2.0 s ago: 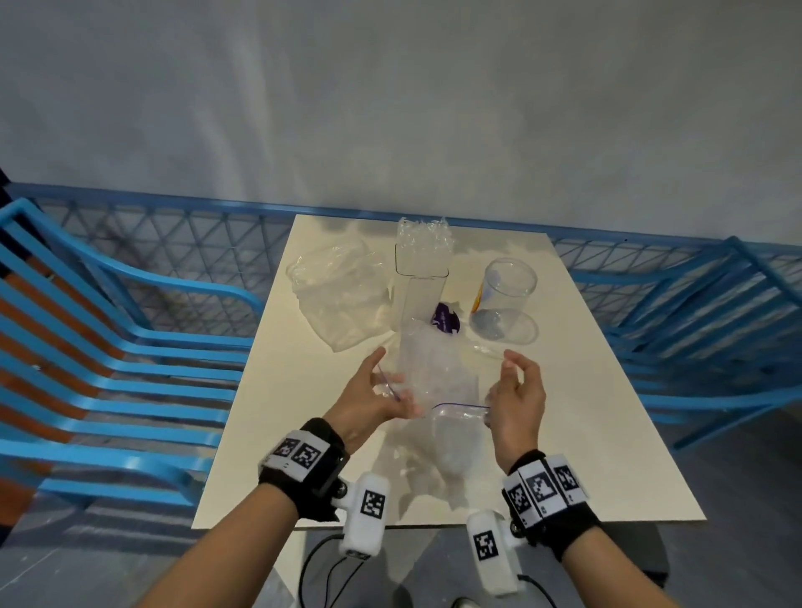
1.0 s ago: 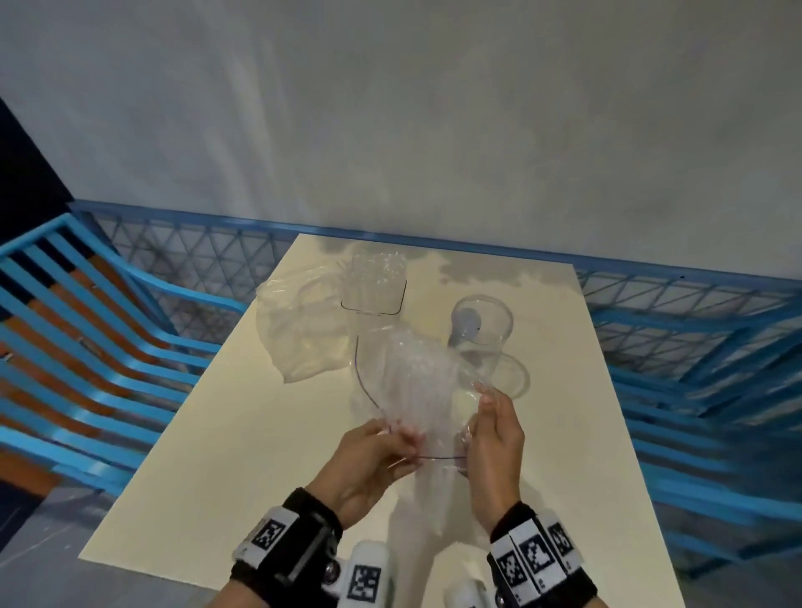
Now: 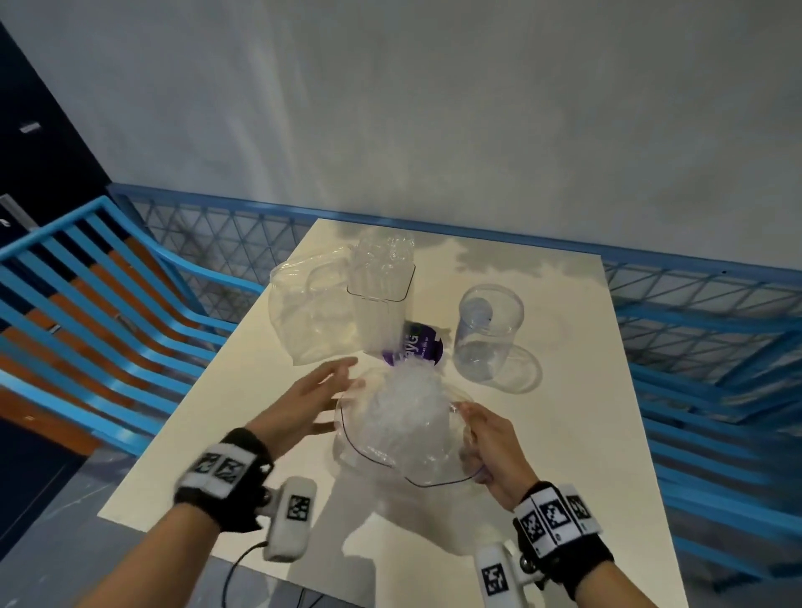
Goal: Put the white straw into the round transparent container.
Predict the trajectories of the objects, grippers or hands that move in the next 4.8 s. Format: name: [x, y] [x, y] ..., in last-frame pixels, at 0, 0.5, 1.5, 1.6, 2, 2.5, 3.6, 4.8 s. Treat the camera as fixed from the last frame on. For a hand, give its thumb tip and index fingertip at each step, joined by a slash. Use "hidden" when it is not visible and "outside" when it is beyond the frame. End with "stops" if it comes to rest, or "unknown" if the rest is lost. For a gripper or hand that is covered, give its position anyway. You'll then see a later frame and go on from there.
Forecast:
clear zip bag with dark seal line: [406, 432] [414, 422] [444, 405] [446, 406] [446, 404] [440, 402] [404, 399] [425, 382]
bunch of white straws: hidden hidden [527, 247] [565, 196] [502, 289] [497, 311] [488, 293] hidden
bunch of white straws: hidden hidden hidden hidden hidden hidden [446, 337] [526, 219]
left hand: [354, 367]/[360, 363] [401, 459]/[392, 416] [426, 409]/[400, 383] [425, 409]/[400, 382] [423, 407]/[397, 378] [413, 401]/[394, 368] [394, 402]/[392, 364] [409, 359]/[401, 325]
right hand: [462, 407]/[447, 410] [457, 431]/[442, 391] [548, 173]/[543, 181] [597, 115]/[597, 121] [503, 241]/[511, 243] [515, 243]/[507, 233] [426, 332]/[426, 322] [527, 183]/[517, 184]

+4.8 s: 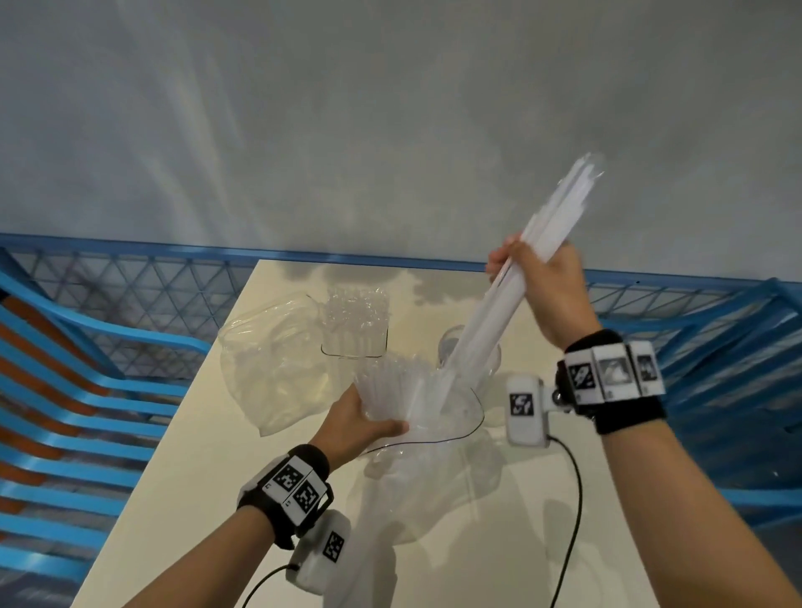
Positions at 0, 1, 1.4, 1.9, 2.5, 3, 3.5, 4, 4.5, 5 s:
clear zip bag with dark seal line: [426, 445] [420, 447] [405, 457] [413, 456] [422, 460] [424, 449] [428, 450] [430, 453] stops
bunch of white straws: [516, 278] [475, 346] hidden hidden hidden hidden hidden hidden hidden hidden
bunch of white straws: hidden hidden [436, 409] [446, 392] [446, 360] [502, 309] [578, 247] [537, 252] [478, 327] hidden
left hand: [410, 426]/[387, 384] [404, 431]/[381, 395] [406, 456]/[389, 414] [408, 446]/[386, 407] [416, 429]/[407, 400] [418, 426]/[399, 397] [414, 438]/[395, 401] [411, 444]/[393, 408] stops
right hand: [512, 243]/[505, 246] [491, 277]/[485, 269] [406, 421]/[423, 405] [449, 360]/[443, 365] [408, 399]/[420, 383] [464, 312]/[457, 331] [543, 226]/[544, 226] [499, 249]/[516, 240] [483, 255]/[524, 216] [468, 285]/[465, 286]

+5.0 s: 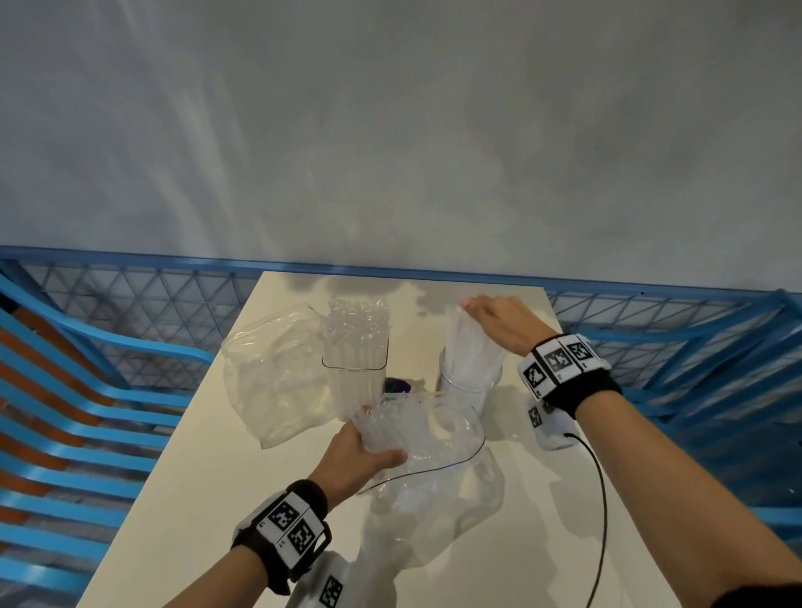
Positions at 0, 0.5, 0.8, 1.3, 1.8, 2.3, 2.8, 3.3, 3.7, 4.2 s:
bunch of white straws: hidden hidden hidden hidden hidden [453, 412] [514, 340] [544, 302] [540, 286] [525, 308]
left hand: [409, 456]/[391, 421] [409, 456]/[396, 422] [406, 458]/[391, 422] [400, 455]/[383, 422] [404, 459]/[386, 419] [411, 473]/[404, 443] [428, 447]/[421, 425] [419, 457]/[407, 427] [406, 465]/[392, 436] [405, 468]/[393, 435]
right hand: [467, 298]/[465, 298] [441, 319]/[435, 301] [451, 376]/[463, 290] [456, 265]/[460, 268] [414, 419]/[429, 376] [431, 390]/[440, 379] [522, 272]/[523, 274] [561, 213]/[567, 208] [558, 238]/[583, 226] [528, 269]/[548, 258]

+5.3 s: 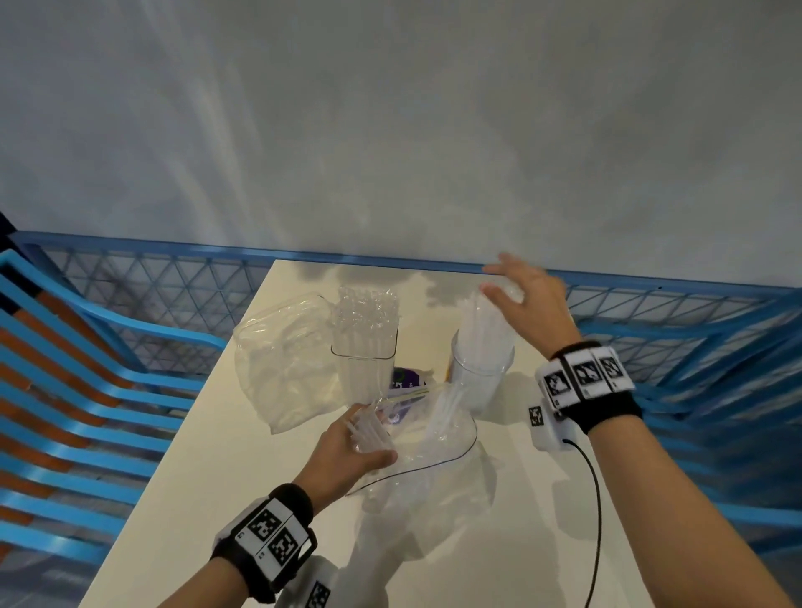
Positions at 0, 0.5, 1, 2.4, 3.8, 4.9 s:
clear zip bag with dark seal line: [424, 461] [363, 472] [369, 463] [400, 460] [405, 454] [408, 476]
left hand: [395, 458]/[384, 425] [331, 461]/[321, 431] [341, 448]/[328, 420] [369, 454]/[357, 424] [410, 462]/[411, 417] unknown
right hand: [486, 285]/[484, 277] [425, 461]/[419, 428] [447, 489]/[444, 452] [474, 313]/[477, 289] [415, 403]/[413, 402] unknown

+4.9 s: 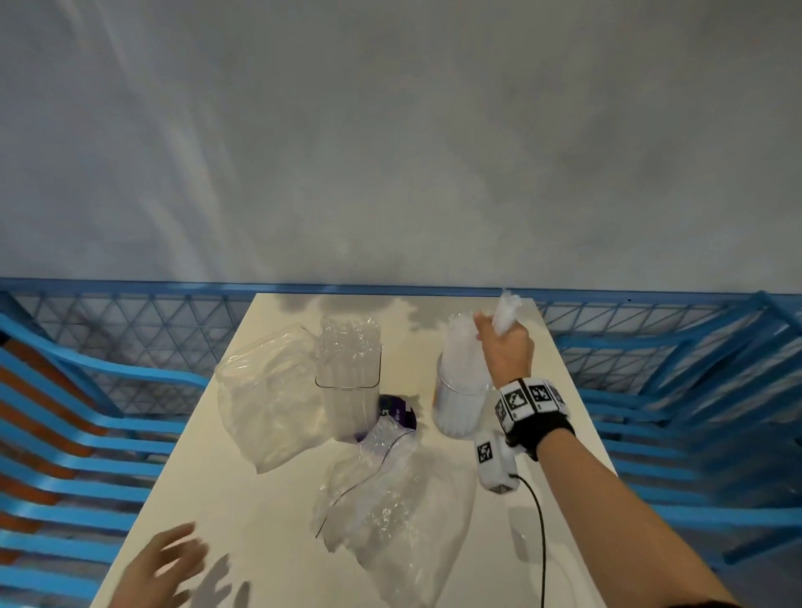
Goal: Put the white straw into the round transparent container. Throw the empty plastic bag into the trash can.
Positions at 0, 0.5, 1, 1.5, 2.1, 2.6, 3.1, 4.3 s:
clear zip bag with dark seal line: [401, 508] [401, 508] [401, 508] [337, 504] [216, 496] [87, 486] [87, 459] [139, 464]
empty clear plastic bag: [271, 397] [271, 397] [271, 397] [271, 397] [271, 397] [271, 397] [174, 407] [155, 495]

